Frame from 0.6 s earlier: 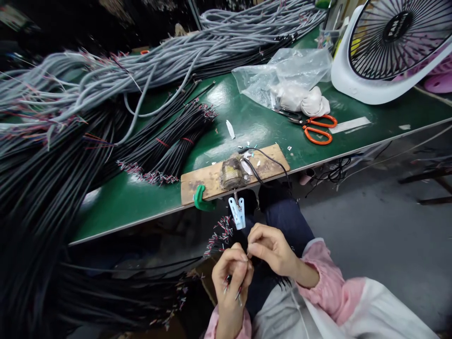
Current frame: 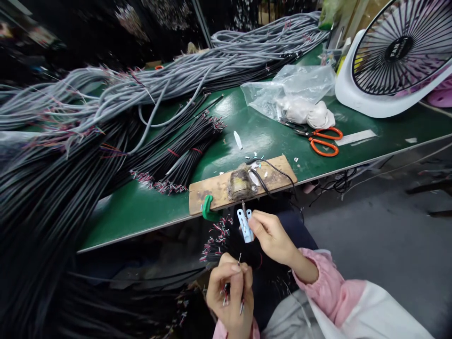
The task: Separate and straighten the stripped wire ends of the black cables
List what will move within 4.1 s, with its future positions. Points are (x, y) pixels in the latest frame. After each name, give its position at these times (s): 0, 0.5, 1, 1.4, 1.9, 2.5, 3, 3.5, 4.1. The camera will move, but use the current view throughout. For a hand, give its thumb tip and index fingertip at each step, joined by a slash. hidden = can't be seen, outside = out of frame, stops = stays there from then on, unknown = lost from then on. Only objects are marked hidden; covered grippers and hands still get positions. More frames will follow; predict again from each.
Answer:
black cable with stripped wire ends: (235, 277) (238, 265) (245, 258) (245, 259) (250, 279) (253, 294) (252, 298) (255, 300) (257, 302)
left hand: (238, 266)/(238, 274) (243, 255)/(245, 259) (250, 249)/(253, 252) (253, 248)/(255, 258) (252, 261)/(251, 264) (252, 276)/(252, 278) (253, 285)/(255, 286) (257, 288)/(259, 288) (267, 290)/(269, 296)
right hand: (246, 220)/(250, 238) (238, 215)/(244, 230) (242, 212)/(236, 231) (260, 218)/(249, 233) (258, 303)/(255, 281) (258, 302)/(258, 296) (256, 299)/(261, 296) (260, 292)/(260, 286) (263, 284)/(270, 286)

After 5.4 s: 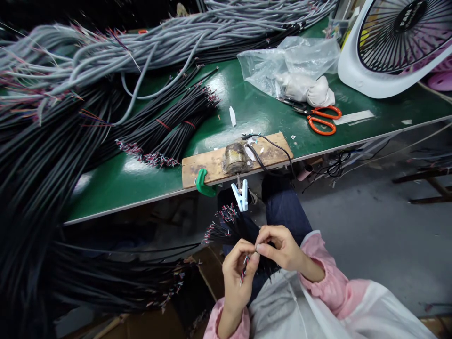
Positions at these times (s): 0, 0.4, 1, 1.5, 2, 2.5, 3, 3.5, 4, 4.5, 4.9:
black cable with stripped wire ends: (247, 260) (244, 258) (239, 256) (240, 255) (242, 252) (245, 249) (240, 238) (227, 226) stops
left hand: (256, 250)/(259, 259) (253, 249)/(256, 259) (245, 243)/(251, 251) (245, 245)/(251, 254) (249, 243)/(251, 254) (253, 242)/(252, 252) (247, 235)/(249, 246) (242, 220)/(239, 231) (244, 215)/(241, 229) stops
right hand: (255, 248)/(255, 252) (254, 247)/(257, 253) (255, 243)/(257, 244) (258, 237)/(255, 241) (257, 241)/(255, 244) (254, 243)/(253, 242) (249, 230)/(252, 238) (247, 183)/(236, 202) (240, 180)/(233, 201) (241, 180)/(235, 201) (252, 186)/(244, 207)

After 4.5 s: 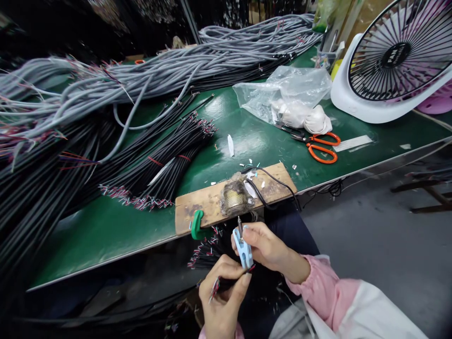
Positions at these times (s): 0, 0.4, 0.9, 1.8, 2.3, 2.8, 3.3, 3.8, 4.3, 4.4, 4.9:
black cable with stripped wire ends: (230, 282) (228, 282) (231, 298) outside (236, 336) (239, 326) (238, 313) (237, 308) (240, 309) stops
left hand: (248, 269)/(245, 283) (247, 269)/(244, 282) (248, 283)/(247, 298) (247, 332)/outside (243, 320)/outside (248, 311)/(249, 336) (245, 305)/(245, 328) (244, 298)/(242, 321) (251, 300)/(253, 314) (251, 297)/(253, 314) (251, 297)/(251, 318)
right hand: (243, 231)/(236, 250) (255, 232)/(247, 253) (261, 261)/(262, 271) (268, 323)/(264, 319) outside (259, 316)/(255, 327) (253, 301)/(246, 299) (255, 293)/(252, 303) (253, 294)/(255, 301) (252, 292)/(256, 300) (256, 289)/(259, 298)

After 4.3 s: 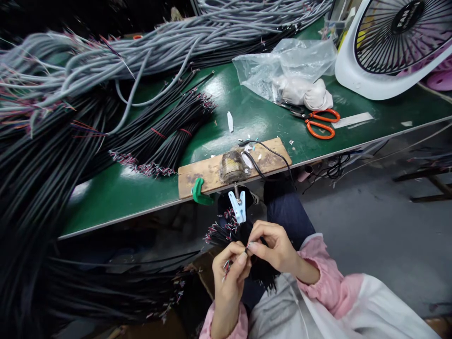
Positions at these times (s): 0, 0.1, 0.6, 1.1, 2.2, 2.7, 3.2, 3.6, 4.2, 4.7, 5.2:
black cable with stripped wire ends: (236, 257) (236, 257) (238, 257) (237, 258) (239, 263) (238, 265) (236, 266) (237, 267) (237, 266) (237, 262) (223, 250)
left hand: (245, 251)/(247, 263) (245, 249)/(247, 263) (246, 251)/(245, 267) (245, 249)/(244, 268) (247, 253)/(248, 266) (243, 256)/(245, 270) (243, 257)/(243, 272) (245, 258)/(243, 274) (245, 258)/(244, 269) (250, 255)/(248, 265) (238, 237)/(236, 248)
right hand: (247, 245)/(249, 252) (246, 245)/(250, 252) (250, 244)/(252, 251) (249, 246)/(251, 253) (258, 240)/(256, 247) (253, 251)/(250, 254) (249, 251)/(244, 254) (250, 254)/(245, 260) (249, 255)/(243, 258) (250, 251)/(253, 253) (238, 197)/(245, 211)

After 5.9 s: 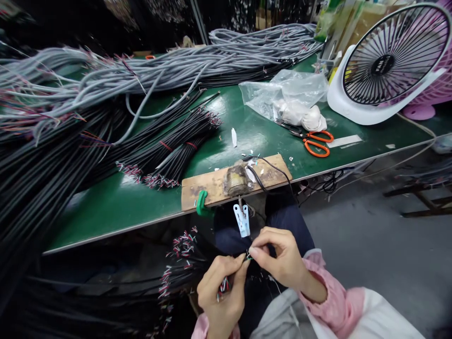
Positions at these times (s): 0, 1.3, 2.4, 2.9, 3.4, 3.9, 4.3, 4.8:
black cable with stripped wire ends: (234, 273) (232, 253) (243, 274) (242, 277) (247, 277) (240, 273) (246, 283) (247, 280)
left hand: (245, 261)/(246, 267) (245, 240)/(242, 250) (252, 269)/(254, 271) (249, 270)/(253, 267) (254, 273)/(254, 270) (245, 266)/(250, 268) (255, 276)/(253, 283) (254, 269)/(257, 280)
right hand: (248, 252)/(249, 259) (240, 207)/(240, 222) (253, 266)/(250, 264) (265, 243)/(263, 238) (255, 257)/(255, 266) (260, 252)/(260, 255) (252, 269)/(255, 277) (258, 264)/(256, 271)

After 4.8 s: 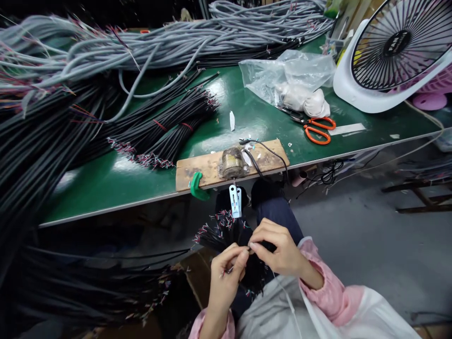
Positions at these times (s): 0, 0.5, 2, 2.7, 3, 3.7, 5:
black cable with stripped wire ends: (239, 259) (236, 253) (231, 247) (228, 237) (230, 236) (229, 237) (241, 274)
left hand: (247, 250)/(249, 261) (242, 243)/(242, 255) (241, 244)/(241, 254) (237, 226)/(237, 235) (241, 224)/(238, 234) (240, 224)/(239, 234) (249, 258)/(251, 275)
right hand: (251, 245)/(249, 251) (244, 243)/(241, 242) (242, 229)/(242, 235) (233, 183)/(235, 202) (234, 183)/(233, 202) (239, 228)/(235, 217) (245, 248)/(253, 258)

